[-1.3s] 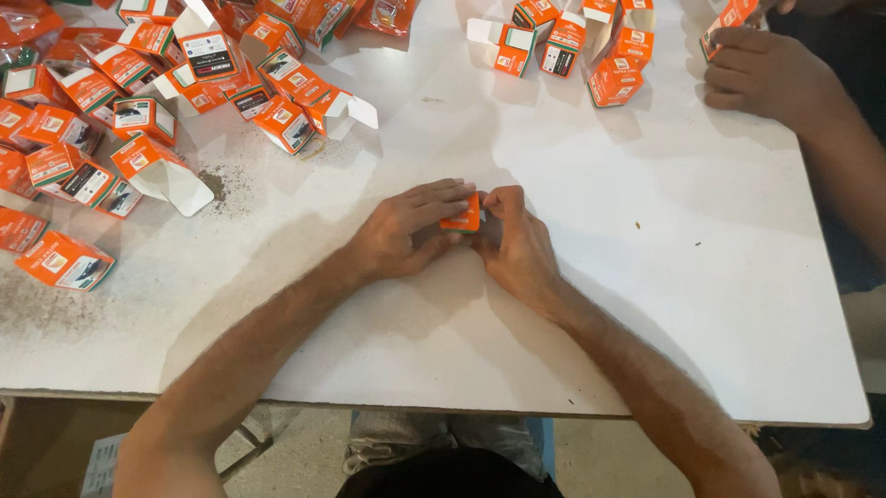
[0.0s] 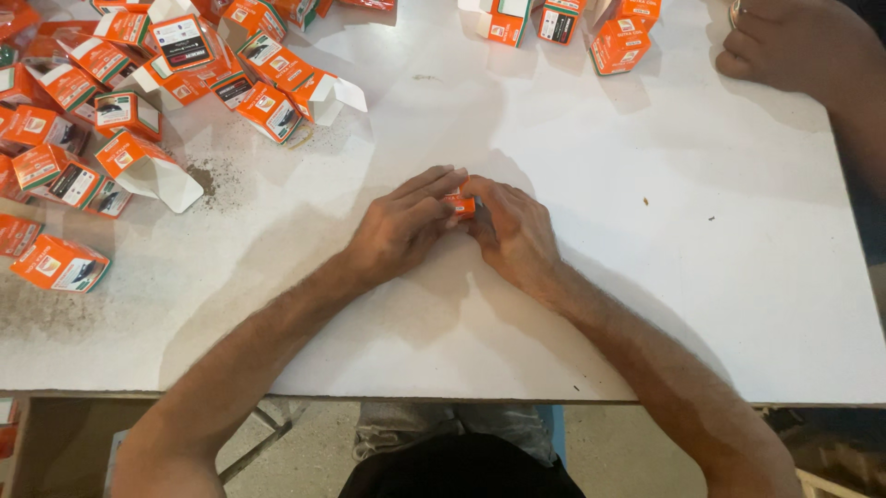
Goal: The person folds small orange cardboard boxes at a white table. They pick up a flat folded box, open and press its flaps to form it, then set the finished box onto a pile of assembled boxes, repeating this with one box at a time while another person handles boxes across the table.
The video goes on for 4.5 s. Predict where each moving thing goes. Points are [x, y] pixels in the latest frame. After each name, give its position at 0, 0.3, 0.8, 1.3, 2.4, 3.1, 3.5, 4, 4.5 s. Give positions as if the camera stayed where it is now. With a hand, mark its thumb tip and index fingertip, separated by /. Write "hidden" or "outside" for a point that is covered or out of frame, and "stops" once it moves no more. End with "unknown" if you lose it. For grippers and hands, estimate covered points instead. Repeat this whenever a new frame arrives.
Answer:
small orange cardboard box: [460, 205] [473, 175] [592, 30] stops
small orange cardboard box: [318, 94] [318, 94] [497, 147] [476, 174] [469, 178] [467, 181] [468, 190] [475, 188] [470, 182]
left hand: [457, 223]/[448, 207] [436, 212]/[435, 184] [476, 112]/[475, 107] unknown
right hand: [465, 223]/[464, 187] [488, 197]/[482, 161] [484, 189]/[526, 119] [474, 208]/[489, 155] [468, 223]/[475, 176] [475, 216]/[479, 174] [473, 215]/[479, 174] [475, 209]/[502, 179] [479, 213]/[479, 189]

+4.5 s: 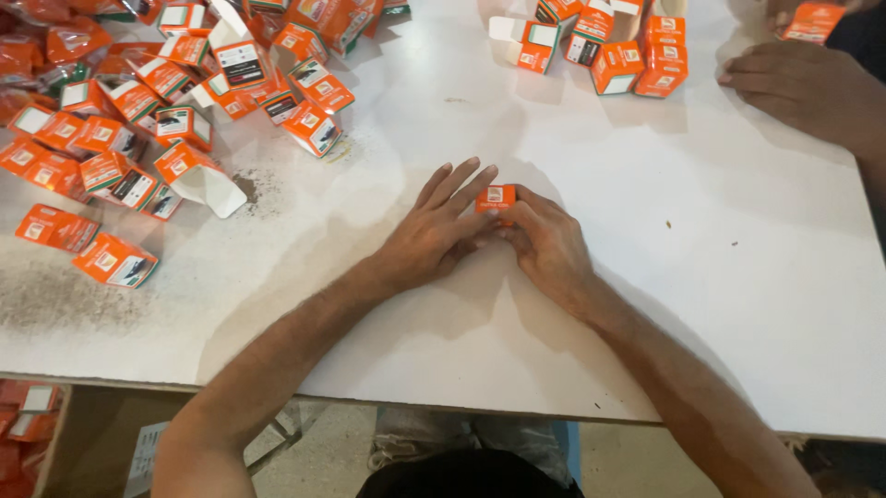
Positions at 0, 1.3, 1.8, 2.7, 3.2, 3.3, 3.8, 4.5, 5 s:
small orange cardboard box: [497, 201] [615, 93] stops
small orange cardboard box: [321, 86] [513, 190] [502, 195] [497, 217] [487, 205] [488, 207] [491, 216] [496, 199] [587, 112]
small orange cardboard box: [313, 129] [313, 129] [313, 129] [313, 129] [313, 129] [313, 129] [313, 129] [313, 129] [284, 103]
orange and green plastic packet: hidden hidden [428, 99] [485, 210] [483, 206] [484, 209] hidden hidden hidden
left hand: [479, 242]/[493, 210] [442, 91]/[458, 58] [425, 120]/[437, 98] [495, 205]/[485, 182] [478, 198]/[485, 194] [470, 191]/[484, 195] [489, 238]/[498, 208] [466, 240]/[475, 209] [322, 134]/[287, 102]
right hand: [502, 231]/[504, 207] [504, 219]/[524, 171] [498, 225]/[515, 175] [491, 242]/[503, 191] [498, 238]/[499, 192] [496, 239]/[496, 197] [501, 236]/[519, 204] [513, 220]/[510, 199] [492, 227]/[505, 170]

